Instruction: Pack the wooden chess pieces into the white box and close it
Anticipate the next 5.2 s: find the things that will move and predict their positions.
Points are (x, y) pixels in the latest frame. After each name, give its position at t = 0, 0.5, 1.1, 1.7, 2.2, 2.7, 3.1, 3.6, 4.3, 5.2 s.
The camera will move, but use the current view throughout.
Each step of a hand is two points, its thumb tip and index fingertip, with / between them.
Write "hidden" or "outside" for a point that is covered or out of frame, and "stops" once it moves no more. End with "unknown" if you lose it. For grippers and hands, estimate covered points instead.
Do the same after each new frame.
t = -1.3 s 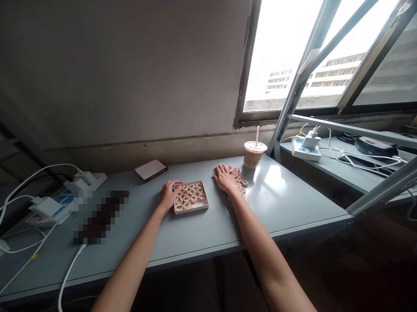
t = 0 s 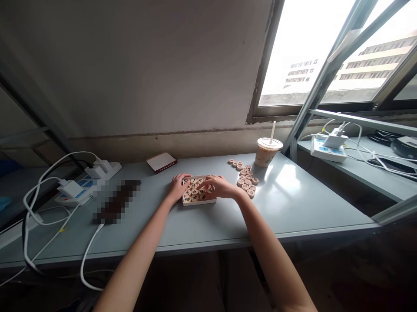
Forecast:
round wooden chess piece: hidden hidden hidden (212, 182) (211, 195) (211, 195) stops
right hand: (206, 196)/(199, 191) (205, 195)/(205, 194) (228, 171)/(231, 163) (212, 188)/(209, 185) (211, 200)/(206, 195) (211, 196)/(209, 194) (206, 195)/(201, 178) (209, 183)/(207, 171) (223, 168)/(221, 171) (228, 168)/(230, 162)

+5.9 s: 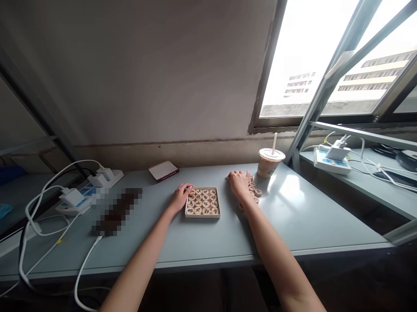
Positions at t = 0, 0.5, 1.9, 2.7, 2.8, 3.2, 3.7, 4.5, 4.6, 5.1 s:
round wooden chess piece: (229, 179) (201, 188) (193, 190) stops
round wooden chess piece: hidden (234, 180) (208, 188) stops
round wooden chess piece: hidden hidden hidden hidden hidden (224, 180) (213, 190) stops
round wooden chess piece: hidden hidden hidden hidden hidden hidden hidden hidden (228, 179) (200, 186)
left hand: (190, 187)/(194, 188) (192, 187)/(194, 188) (194, 188)/(195, 188) (189, 187)/(194, 188) (188, 187)/(194, 188) (186, 189)/(194, 188) (185, 187)/(188, 183) (190, 195)/(185, 203) (190, 195)/(186, 203) (192, 189)/(187, 200)
right hand: (230, 177)/(229, 178) (199, 191)/(200, 188) (208, 191)/(206, 189) (238, 181)/(239, 178) (240, 182)/(238, 181) (226, 181)/(221, 179) (213, 191)/(211, 188) (224, 180)/(223, 174) (228, 180)/(226, 178) (199, 189)/(200, 186)

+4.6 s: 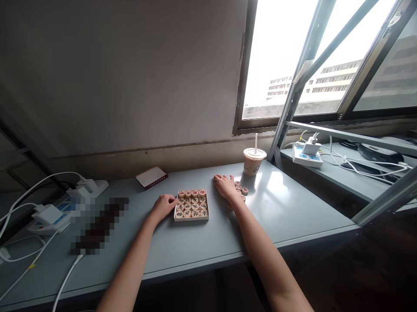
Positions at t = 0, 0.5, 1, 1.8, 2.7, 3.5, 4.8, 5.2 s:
round wooden chess piece: (216, 180) (188, 190) (183, 196) stops
round wooden chess piece: hidden (227, 187) (214, 188) (189, 192) (189, 195) stops
right hand: (216, 182)/(214, 179) (187, 193)/(188, 190) (220, 186)/(220, 182) (190, 198)/(188, 191) (232, 185)/(234, 181) (195, 197)/(196, 194) (198, 196)/(197, 193) (199, 196)/(197, 193)

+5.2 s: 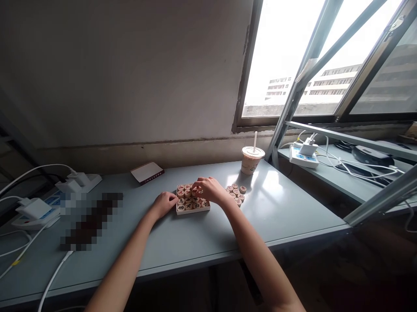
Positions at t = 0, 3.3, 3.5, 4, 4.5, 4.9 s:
round wooden chess piece: hidden hidden (221, 196) (216, 190) (193, 188) (185, 192)
left hand: (178, 198)/(175, 208) (170, 226)/(169, 229) (174, 205)/(169, 217) (177, 193)/(178, 202) (177, 191)/(178, 199) (180, 190)/(179, 199)
right hand: (196, 193)/(194, 189) (216, 192)/(216, 184) (221, 199)/(219, 191) (215, 190)/(218, 189) (190, 189)/(191, 187) (186, 193)/(181, 191)

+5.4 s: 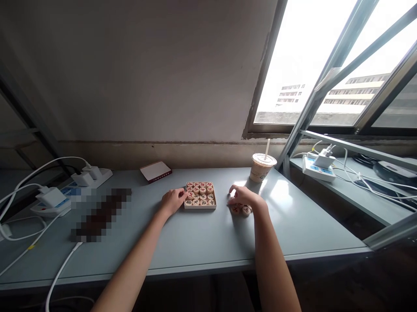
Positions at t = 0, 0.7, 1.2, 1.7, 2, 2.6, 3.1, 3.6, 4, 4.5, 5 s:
round wooden chess piece: (231, 199) (196, 194) stops
round wooden chess piece: hidden hidden hidden hidden hidden (228, 195) (204, 193) stops
round wooden chess piece: hidden hidden hidden hidden hidden hidden hidden (252, 199) (238, 195) (219, 189) (211, 194)
left hand: (187, 192)/(185, 200) (191, 193)/(183, 203) (190, 194)/(183, 203) (186, 194)/(183, 204) (186, 199)/(179, 207) stops
right hand: (228, 202)/(230, 194) (197, 196)/(192, 195) (197, 195)/(195, 195) (201, 195)/(199, 192) (230, 210)/(225, 198) (225, 198)/(225, 195) (204, 196)/(201, 191) (203, 196)/(199, 190) (242, 194)/(248, 191) (219, 191)/(219, 190) (210, 196)/(211, 193)

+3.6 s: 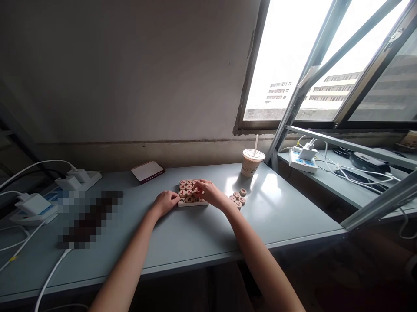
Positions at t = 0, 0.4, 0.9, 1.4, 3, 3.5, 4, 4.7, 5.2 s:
round wooden chess piece: (243, 192) (229, 189) (212, 185) (204, 190) hidden (204, 191) (204, 191) hidden hidden
round wooden chess piece: hidden hidden hidden hidden (222, 190) (223, 188) (217, 195) (202, 192) (191, 197)
left hand: (179, 198)/(174, 206) (178, 198)/(175, 206) (178, 198)/(175, 206) (178, 198)/(174, 206) (180, 192)/(175, 205) (185, 196)/(176, 206) stops
right hand: (196, 193)/(192, 187) (234, 189)/(240, 185) (211, 187)/(211, 186) (203, 193)/(204, 190) (183, 204)/(182, 196) (219, 188)/(221, 186) (217, 199)/(214, 192) (198, 195)/(198, 192) (192, 203)/(190, 191)

